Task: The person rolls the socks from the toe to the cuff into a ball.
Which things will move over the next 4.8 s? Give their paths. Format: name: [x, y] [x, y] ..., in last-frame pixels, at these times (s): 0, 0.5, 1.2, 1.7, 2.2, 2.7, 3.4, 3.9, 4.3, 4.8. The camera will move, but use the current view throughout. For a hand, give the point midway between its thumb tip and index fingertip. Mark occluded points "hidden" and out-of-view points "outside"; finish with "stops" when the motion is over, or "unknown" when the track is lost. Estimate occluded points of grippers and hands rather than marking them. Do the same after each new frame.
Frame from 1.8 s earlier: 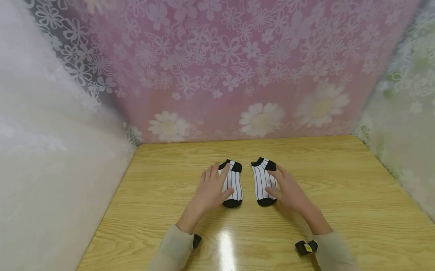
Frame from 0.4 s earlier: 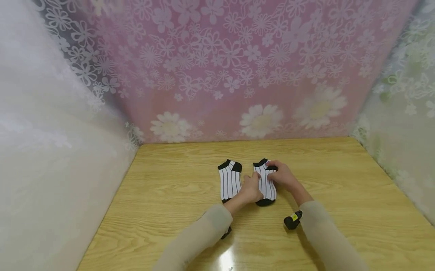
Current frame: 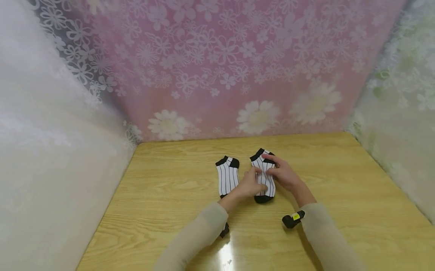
white striped ankle sock with black trim: [264, 176] [258, 175] [236, 174] [228, 177] stops
left hand: [269, 179] [261, 174] [236, 173] [229, 180] [229, 183] [228, 188] [229, 199] stops
right hand: [268, 164] [264, 161] [242, 162] [234, 165] [234, 165] [237, 179] [241, 200] [240, 201] [239, 199] [238, 196]

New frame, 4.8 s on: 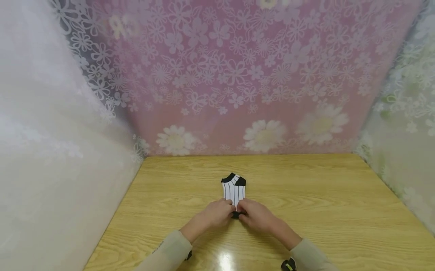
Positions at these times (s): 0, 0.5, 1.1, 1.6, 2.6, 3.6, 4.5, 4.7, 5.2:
left hand: [237, 214] [238, 212] [238, 210] [237, 211] [236, 206] stops
right hand: [244, 214] [244, 210] [244, 211] [243, 216] [241, 209] [244, 203] stops

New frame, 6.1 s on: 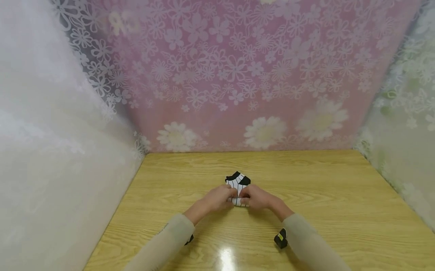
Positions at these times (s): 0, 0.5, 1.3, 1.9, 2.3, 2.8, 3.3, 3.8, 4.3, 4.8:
left hand: [238, 202] [239, 201] [240, 199] [238, 198] [238, 197] [238, 197] [238, 196] [239, 194] stops
right hand: [245, 201] [246, 201] [246, 201] [245, 198] [247, 200] [245, 196] [245, 193] [245, 195] [245, 193] [244, 191]

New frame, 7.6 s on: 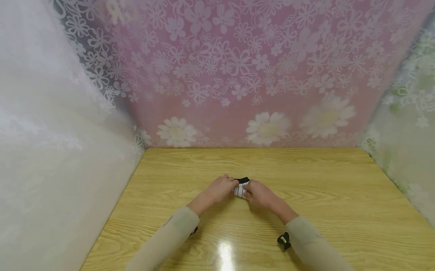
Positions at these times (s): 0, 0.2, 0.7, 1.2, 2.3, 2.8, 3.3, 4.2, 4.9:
white striped ankle sock with black trim: [241, 188] [242, 188] [244, 187] [245, 187] [247, 179] [243, 177] [248, 169] [251, 170] [258, 165]
white striped ankle sock with black trim: [241, 190] [241, 190] [243, 189] [245, 188] [247, 179] [243, 177] [248, 169] [251, 170] [258, 165]
left hand: [240, 189] [240, 189] [242, 187] [243, 186] [245, 179] [241, 171] [255, 167] [255, 166] [263, 166]
right hand: [248, 193] [248, 190] [249, 191] [251, 189] [253, 184] [254, 186] [257, 176] [257, 173] [264, 172]

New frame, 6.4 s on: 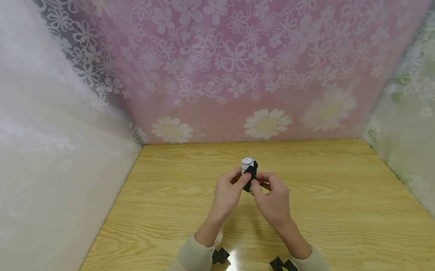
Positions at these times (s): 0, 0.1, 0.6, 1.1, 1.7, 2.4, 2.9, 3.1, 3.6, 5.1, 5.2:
white striped ankle sock with black trim: [249, 174] [251, 175] [249, 175] [250, 176] [249, 175] [250, 179] [248, 179] [249, 181] [252, 190] [243, 180] [240, 176]
white striped ankle sock with black trim: [249, 174] [251, 175] [249, 175] [250, 176] [249, 175] [250, 179] [248, 179] [249, 181] [252, 190] [243, 180] [240, 176]
left hand: [255, 170] [255, 170] [250, 172] [250, 173] [252, 175] [249, 174] [251, 175] [253, 176] [257, 187] [242, 167] [241, 163]
right hand: [259, 179] [260, 179] [260, 182] [257, 179] [254, 180] [256, 180] [257, 179] [259, 178] [260, 177] [246, 181] [246, 184]

